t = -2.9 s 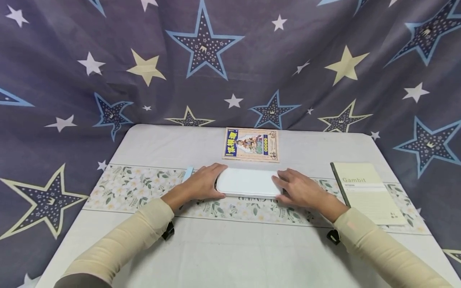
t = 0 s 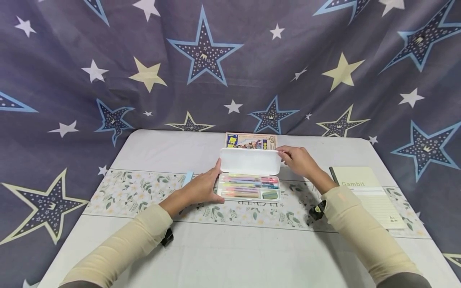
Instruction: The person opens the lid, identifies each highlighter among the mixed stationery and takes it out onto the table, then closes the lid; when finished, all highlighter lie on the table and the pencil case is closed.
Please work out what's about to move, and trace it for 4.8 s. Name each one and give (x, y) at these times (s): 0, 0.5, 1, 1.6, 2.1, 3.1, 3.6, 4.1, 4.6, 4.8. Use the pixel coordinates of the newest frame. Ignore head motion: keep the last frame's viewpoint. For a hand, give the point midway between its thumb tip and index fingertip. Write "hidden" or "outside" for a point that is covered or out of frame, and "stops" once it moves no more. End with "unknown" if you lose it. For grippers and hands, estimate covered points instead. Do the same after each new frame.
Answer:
yellow highlighter: hidden hidden hidden (239, 181) (239, 181) (242, 181) (247, 181) (262, 176) (278, 174) (285, 174)
right hand: (271, 151) (273, 151) (256, 167) (244, 183) (245, 186) (252, 183) (259, 179) (272, 175) (289, 174) (295, 174)

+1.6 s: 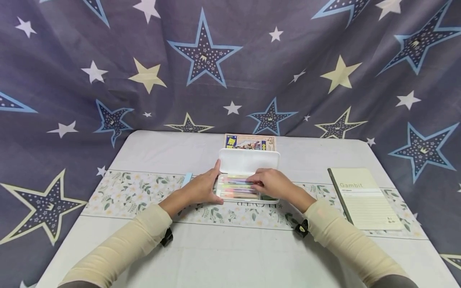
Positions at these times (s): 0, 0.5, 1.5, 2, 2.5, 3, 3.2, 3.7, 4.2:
yellow highlighter: (238, 182) (238, 182) (242, 182) (247, 181) (261, 177) (277, 175) (284, 175) (298, 177) (302, 181)
right hand: (243, 184) (244, 187) (251, 183) (258, 180) (271, 176) (288, 175) (293, 175) (307, 178) (310, 181)

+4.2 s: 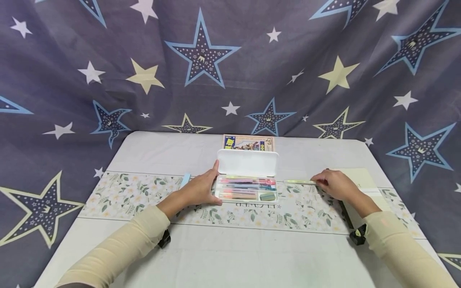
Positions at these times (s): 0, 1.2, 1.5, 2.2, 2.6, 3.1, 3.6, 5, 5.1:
blue highlighter: hidden hidden hidden (243, 181) (241, 181) (241, 181) (242, 181) (262, 181) (265, 181)
right hand: (308, 181) (301, 176) (287, 175) (257, 181) (250, 184) (249, 185) (249, 185) (271, 181) (273, 181)

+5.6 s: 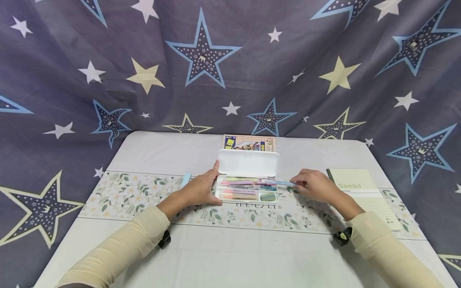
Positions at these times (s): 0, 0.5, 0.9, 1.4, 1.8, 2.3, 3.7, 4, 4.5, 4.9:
blue highlighter: (282, 182) (293, 183) (298, 184) (302, 186) stops
right hand: (287, 183) (300, 185) (307, 185) (309, 187) (310, 186) (311, 186) (276, 178) (269, 178) (259, 179) (251, 180)

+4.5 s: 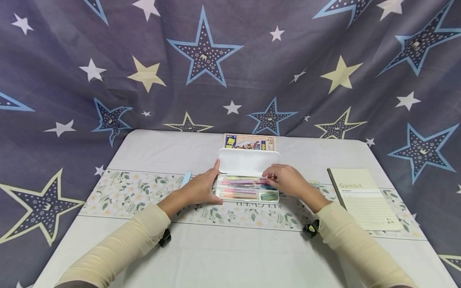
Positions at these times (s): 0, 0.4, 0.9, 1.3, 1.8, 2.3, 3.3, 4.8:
purple highlighter: (242, 182) (242, 182) (242, 182) (241, 182) (241, 181) (250, 180) (286, 180) (304, 188)
right hand: (260, 178) (252, 179) (246, 181) (244, 182) (247, 182) (259, 181) (293, 182) (311, 190)

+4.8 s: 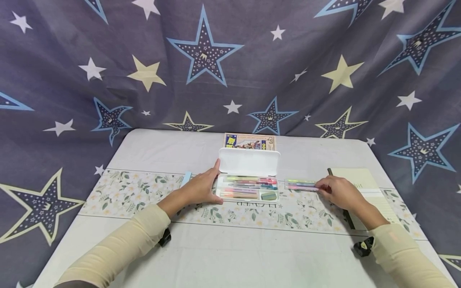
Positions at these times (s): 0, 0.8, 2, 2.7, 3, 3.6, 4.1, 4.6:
pale yellow-green highlighter: (241, 178) (241, 178) (241, 178) (241, 178) (241, 178) (242, 179) (250, 178) (270, 179)
right hand: (312, 189) (306, 183) (261, 176) (249, 179) (248, 180) (250, 181) (260, 180) (277, 180)

